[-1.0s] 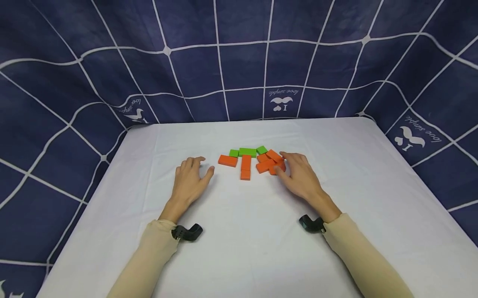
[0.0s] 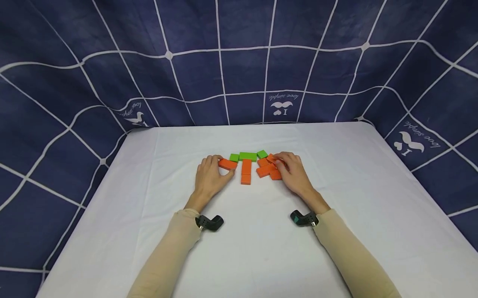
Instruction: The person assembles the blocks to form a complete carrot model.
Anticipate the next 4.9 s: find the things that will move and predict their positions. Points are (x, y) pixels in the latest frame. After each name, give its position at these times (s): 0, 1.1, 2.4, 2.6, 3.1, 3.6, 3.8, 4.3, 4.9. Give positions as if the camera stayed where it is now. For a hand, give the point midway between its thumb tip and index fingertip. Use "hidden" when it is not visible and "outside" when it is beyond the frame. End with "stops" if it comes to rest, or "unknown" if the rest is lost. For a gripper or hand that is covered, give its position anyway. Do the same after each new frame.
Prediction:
orange rectangular block: (228, 165) (218, 175) (232, 185) stops
orange rectangular block: (273, 158) (285, 158) (243, 184) (241, 183) stops
small orange square block: (246, 180) (246, 180) (243, 170) (242, 167) stops
orange rectangular block: (246, 166) (246, 166) (245, 159) (244, 156) stops
orange triangular block: (276, 174) (276, 174) (276, 174) (276, 174) (276, 174) (276, 174) (276, 174) (276, 174) (294, 165)
green rectangular block: (248, 156) (248, 156) (247, 149) stops
left hand: (224, 165) (212, 177) (226, 187) stops
right hand: (274, 160) (284, 158) (239, 187) (238, 184) (237, 183) (237, 183) (241, 179) (255, 168) (264, 168)

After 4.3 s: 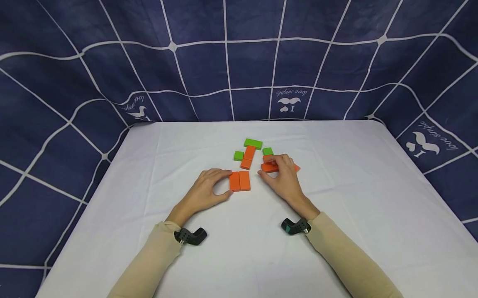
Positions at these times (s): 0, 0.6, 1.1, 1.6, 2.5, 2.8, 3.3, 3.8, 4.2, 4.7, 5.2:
orange rectangular block: (270, 167) (271, 167) (264, 166) (255, 175) (254, 182) stops
small orange square block: (246, 165) (246, 165) (246, 165) (246, 165) (246, 165) (246, 165) (246, 165) (245, 166) (251, 165) (258, 164) (256, 166)
right hand: (261, 167) (270, 167) (262, 165) (255, 176) (251, 183) (251, 182) (251, 175) (245, 170) (252, 167) stops

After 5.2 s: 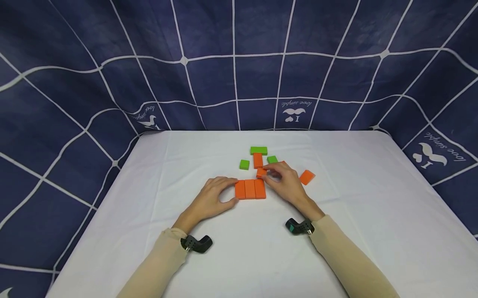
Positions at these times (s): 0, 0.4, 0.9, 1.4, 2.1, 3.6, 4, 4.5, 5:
small orange square block: (261, 174) (255, 183) (248, 203) stops
small orange square block: (277, 164) (277, 164) (277, 164) (277, 164) (277, 164) (283, 166) (281, 167) (280, 169) (269, 177)
right hand: (261, 174) (254, 185) (246, 205) (246, 209) (245, 207) (278, 167) (280, 169) (279, 171) (269, 180)

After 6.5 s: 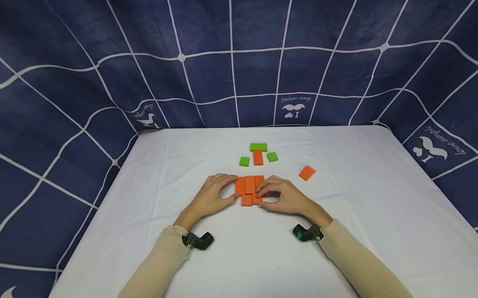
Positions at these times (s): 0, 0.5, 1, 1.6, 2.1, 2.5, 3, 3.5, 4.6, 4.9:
orange rectangular block: (258, 157) (258, 157) (258, 157) (258, 157) (258, 157) (258, 158) (265, 165) (273, 167) (253, 208) (252, 210)
right hand: (256, 204) (253, 205) (250, 204) (259, 192) (278, 169) (263, 166) (266, 172) (276, 171) (257, 210) (256, 213)

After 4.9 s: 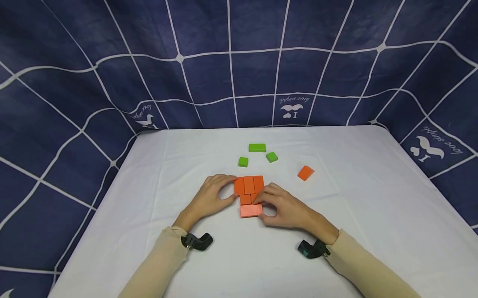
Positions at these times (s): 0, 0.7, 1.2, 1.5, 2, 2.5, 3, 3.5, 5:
orange triangular block: (305, 173) (305, 173) (305, 173) (305, 173) (305, 173) (307, 173) (299, 172) (291, 180) (262, 206)
right hand: (255, 213) (255, 215) (256, 211) (265, 196) (295, 170) (310, 168) (303, 173) (294, 183) (260, 212)

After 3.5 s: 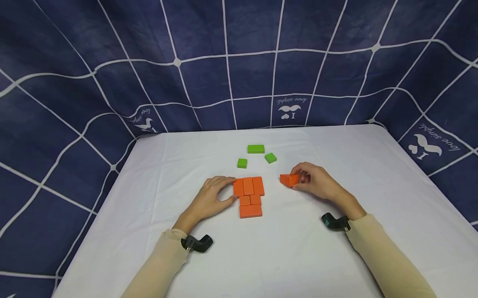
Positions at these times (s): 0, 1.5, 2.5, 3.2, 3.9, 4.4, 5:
orange triangular block: (289, 180) (261, 206) (252, 219) stops
right hand: (292, 183) (259, 212) (248, 226) (257, 201) (266, 168) (264, 156) (258, 153)

